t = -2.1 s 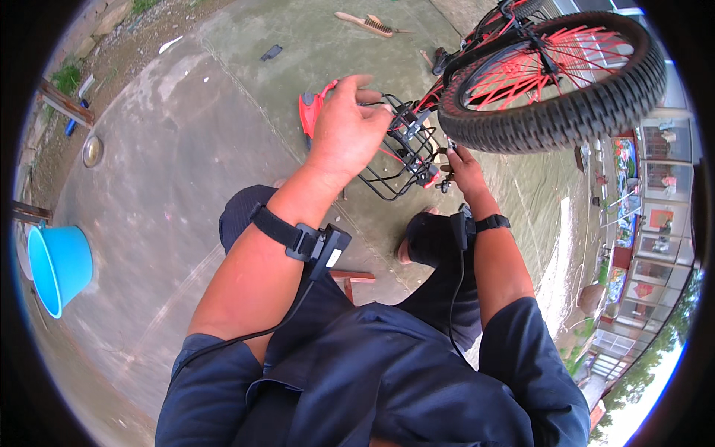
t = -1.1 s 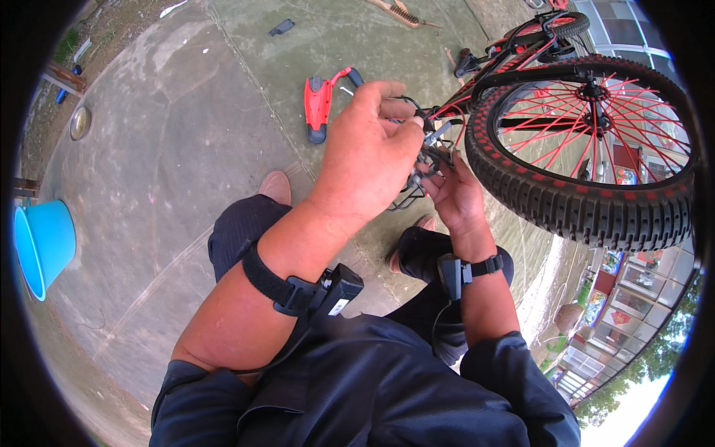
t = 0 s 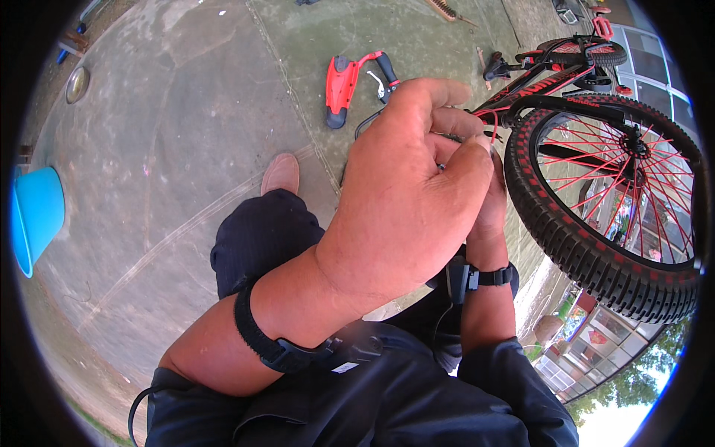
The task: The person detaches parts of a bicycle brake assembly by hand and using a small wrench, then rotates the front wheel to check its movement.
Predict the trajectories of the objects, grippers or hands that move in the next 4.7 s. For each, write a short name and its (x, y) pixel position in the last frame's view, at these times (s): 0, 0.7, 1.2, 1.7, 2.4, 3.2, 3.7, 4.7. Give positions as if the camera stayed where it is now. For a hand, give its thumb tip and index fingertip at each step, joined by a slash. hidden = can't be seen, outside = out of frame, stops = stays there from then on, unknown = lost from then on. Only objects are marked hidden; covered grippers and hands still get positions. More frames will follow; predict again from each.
black bicycle brake caliper with red cable: (450, 132) (403, 78) (420, 56) (449, 15) (455, 14) (458, 13) (458, 12) (478, 31)
left hand: (478, 147)/(461, 101) (438, 129)/(425, 107) (434, 26)/(414, 42) outside outside outside outside (485, 13)/(474, 9)
right hand: (485, 158)/(472, 144) (451, 89)/(438, 88) (452, 65)/(437, 64) (449, 187)/(434, 178) (478, 172)/(469, 167) (479, 172)/(468, 168) (476, 171)/(468, 170) (523, 203)/(522, 194)

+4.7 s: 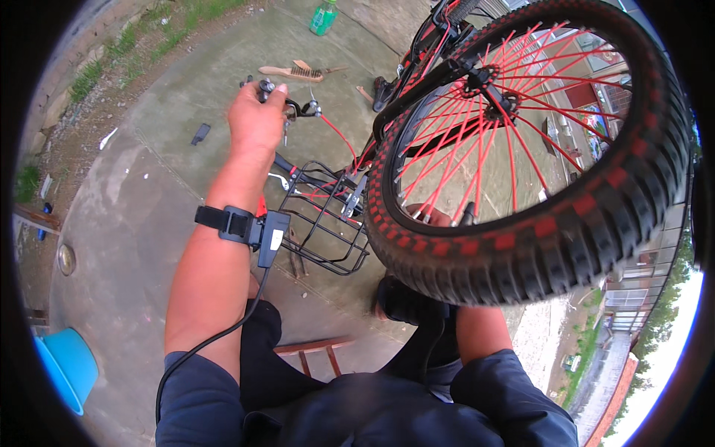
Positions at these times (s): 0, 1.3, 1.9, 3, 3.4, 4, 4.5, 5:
left hand: (283, 87)/(278, 89) (252, 187)/(250, 181) (241, 193)/(240, 187) (247, 184)/(248, 180) (250, 186)/(249, 183) (248, 187)/(248, 182) (251, 184)/(251, 178) (257, 181)/(250, 170)
right hand: (434, 210)/(432, 201) (400, 260)/(398, 242) (395, 260)/(393, 239) (395, 259)/(392, 238) (395, 260)/(393, 239) stops

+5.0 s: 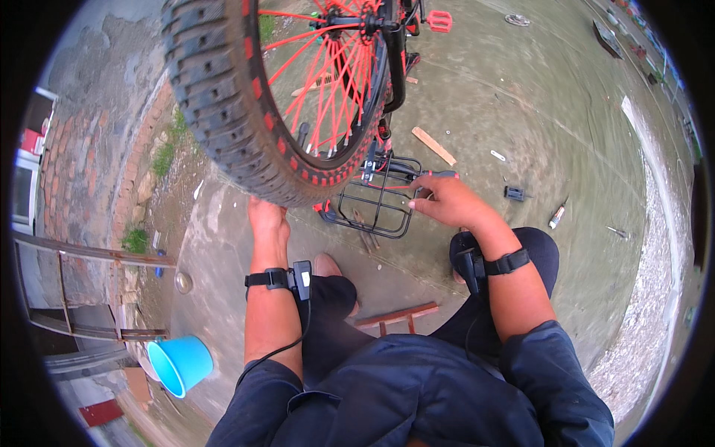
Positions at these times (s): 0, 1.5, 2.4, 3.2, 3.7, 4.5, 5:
black bicycle brake caliper with red cable: hidden (273, 146) (343, 204) (396, 227) (389, 216) (377, 197) (383, 200)
left hand: (273, 176)/(271, 171) (283, 151)/(277, 143) (345, 209)/(343, 202) (406, 242)/(404, 225) (352, 188)/(362, 190) (358, 183)/(367, 181) (353, 188)/(363, 185)
right hand: (413, 206)/(415, 190) (405, 205)/(407, 187) (368, 192)/(374, 174) (388, 197)/(367, 174) (389, 179)/(385, 167) (406, 171)/(405, 161) (391, 178)/(388, 177)

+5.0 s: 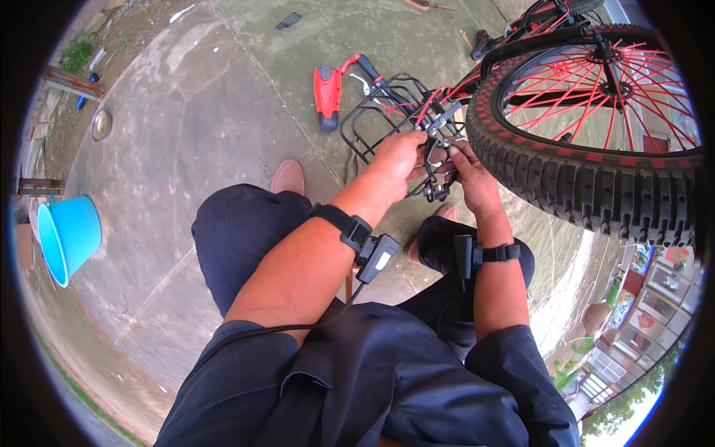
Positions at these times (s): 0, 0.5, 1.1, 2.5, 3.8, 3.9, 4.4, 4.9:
black bicycle brake caliper with red cable: (437, 165) (435, 158) (439, 159) (433, 136) (442, 131) stops
left hand: (423, 134)/(435, 139) (417, 123)/(430, 131) (421, 123)/(428, 136) (417, 127)/(415, 118) (429, 123)/(418, 114) (429, 121)/(416, 114) (429, 117)/(412, 114) (427, 117)/(409, 115)
right hand: (455, 150)/(446, 144) (457, 158)/(443, 163) (460, 159)/(445, 166) (458, 160)/(454, 151) (486, 148)/(465, 138) (476, 156)/(461, 141) (454, 166)/(465, 147) (450, 158)/(472, 141)

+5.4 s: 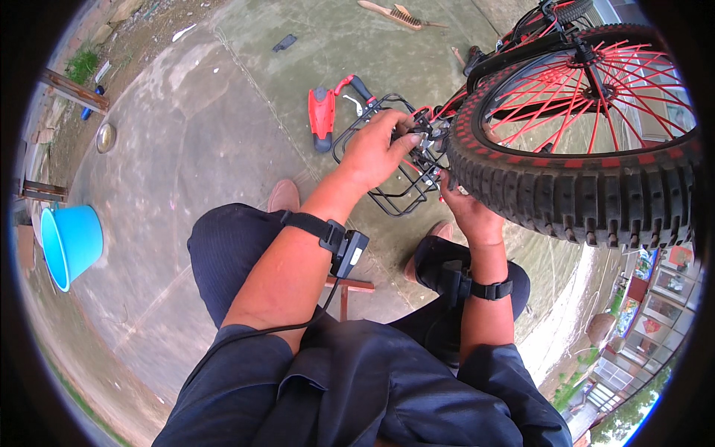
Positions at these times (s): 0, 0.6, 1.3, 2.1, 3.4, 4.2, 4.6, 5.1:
black bicycle brake caliper with red cable: (429, 144) (436, 143) (437, 142) (438, 148) (429, 192) (418, 189) (416, 188) (435, 198)
left hand: (417, 139)/(407, 127) (423, 146)/(428, 127) (422, 135)/(427, 125) (423, 147)/(440, 126) (430, 118)/(426, 118) (422, 147)/(427, 111) (421, 148)/(424, 99) (432, 148)/(436, 113)
right hand: (442, 173)/(459, 153) (440, 178)/(456, 156) (439, 180)/(455, 153) (441, 189)/(459, 161) (435, 199)/(456, 184) (416, 198)/(438, 182) (419, 197)/(442, 179) (435, 196)/(458, 180)

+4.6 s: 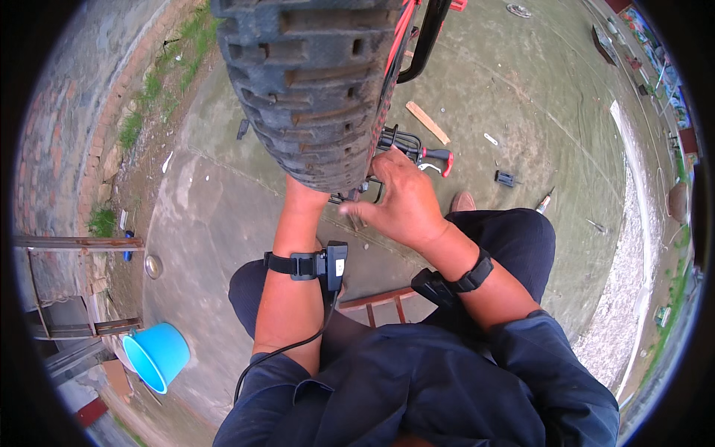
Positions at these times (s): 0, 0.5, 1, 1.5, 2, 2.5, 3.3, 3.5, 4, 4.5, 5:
black bicycle brake caliper with red cable: (355, 192) (375, 191) (378, 186) (386, 160) (369, 166) (353, 172) (353, 163) (361, 157) (359, 150) (357, 143) (363, 171)
left hand: (345, 157)/(320, 119) (344, 154)/(333, 124) (333, 144)/(331, 125) (337, 154)/(324, 131) (333, 157)/(326, 136) (360, 168)/(347, 125) (352, 167)/(348, 123) (351, 175)/(350, 137) (335, 157)/(338, 142) (334, 143)/(340, 132) (323, 141)/(338, 126)
right hand: (359, 199)/(367, 173) (376, 189)/(383, 163) (393, 179)/(377, 125) (395, 165)/(375, 124) (399, 159)/(366, 122) (398, 150)/(380, 124) (398, 150)/(379, 121) (415, 160)/(398, 138) (387, 180)/(381, 148) (372, 191)/(363, 142) (377, 184)/(373, 130)

